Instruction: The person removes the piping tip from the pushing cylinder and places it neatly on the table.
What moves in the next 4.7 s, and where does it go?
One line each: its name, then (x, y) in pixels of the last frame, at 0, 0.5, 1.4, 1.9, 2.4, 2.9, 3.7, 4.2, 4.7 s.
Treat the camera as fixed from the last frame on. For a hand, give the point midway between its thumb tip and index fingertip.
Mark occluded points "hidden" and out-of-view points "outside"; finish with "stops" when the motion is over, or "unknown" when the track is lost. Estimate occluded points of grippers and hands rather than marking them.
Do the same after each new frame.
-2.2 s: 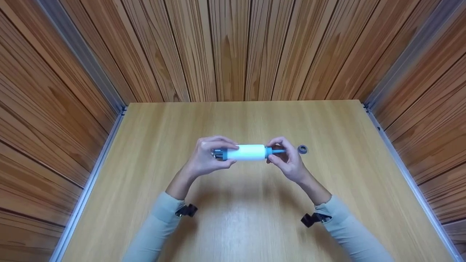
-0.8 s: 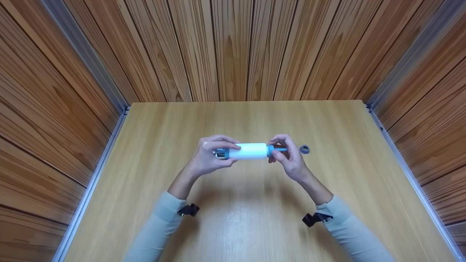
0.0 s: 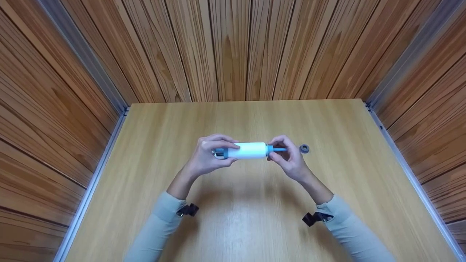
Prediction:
white piping cylinder with blue collar: (242, 151) (243, 151) (243, 154) (238, 154) (232, 155) (228, 157) (226, 165) (224, 167) (226, 170)
left hand: (241, 154) (241, 155) (239, 155) (234, 155) (230, 157) (226, 161) (223, 167) (223, 171) (226, 173)

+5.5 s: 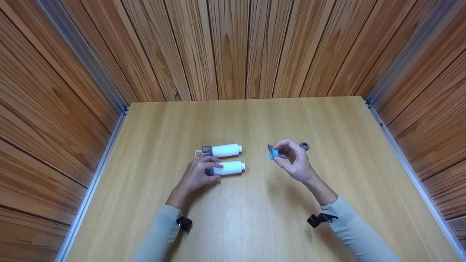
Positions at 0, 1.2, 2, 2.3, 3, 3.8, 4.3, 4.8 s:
blue piping tip: (281, 156) (282, 159) (276, 151) (273, 152) (269, 152) (267, 152) (262, 150) (261, 150)
blue screw ring: (274, 154) (274, 156) (268, 151) (265, 151) (261, 151) (259, 150) (254, 149) (254, 150)
left hand: (225, 173) (235, 160) (250, 150) (254, 151) (262, 151) (261, 151) (255, 149) (256, 150)
right hand: (278, 154) (278, 157) (272, 152) (269, 152) (264, 152) (268, 151) (273, 151) (270, 153)

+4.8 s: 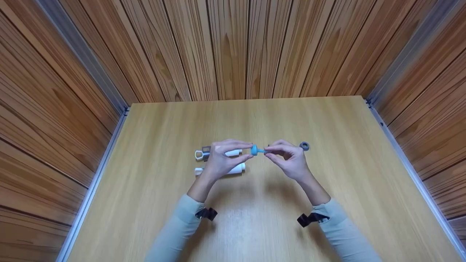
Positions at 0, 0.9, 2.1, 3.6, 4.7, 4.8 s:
blue piping tip: (261, 151) (260, 153) (259, 153) (257, 154) (269, 153) (272, 153)
blue screw ring: (254, 150) (258, 153) (260, 152) (265, 151) (286, 149) (289, 149)
left hand: (256, 150) (258, 153) (261, 153) (256, 154) (268, 153) (270, 153)
right hand: (270, 153) (266, 156) (265, 154) (271, 153) (291, 151) (295, 151)

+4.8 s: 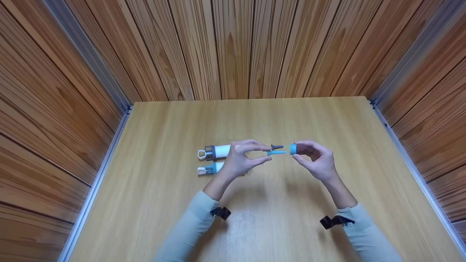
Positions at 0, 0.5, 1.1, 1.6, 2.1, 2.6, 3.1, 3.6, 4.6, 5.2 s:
blue piping tip: (275, 153) (284, 150) (285, 149) (286, 153) (284, 157) (282, 161) (281, 163) stops
blue screw ring: (293, 149) (304, 148) (311, 148) (313, 152) (314, 157) (312, 159) (312, 161) (312, 164) stops
left hand: (274, 153) (283, 151) (285, 151) (285, 152) (284, 158) (282, 163) (281, 165) (281, 166) (282, 165) (283, 162)
right hand: (299, 152) (309, 151) (318, 151) (319, 154) (319, 158) (318, 161) stops

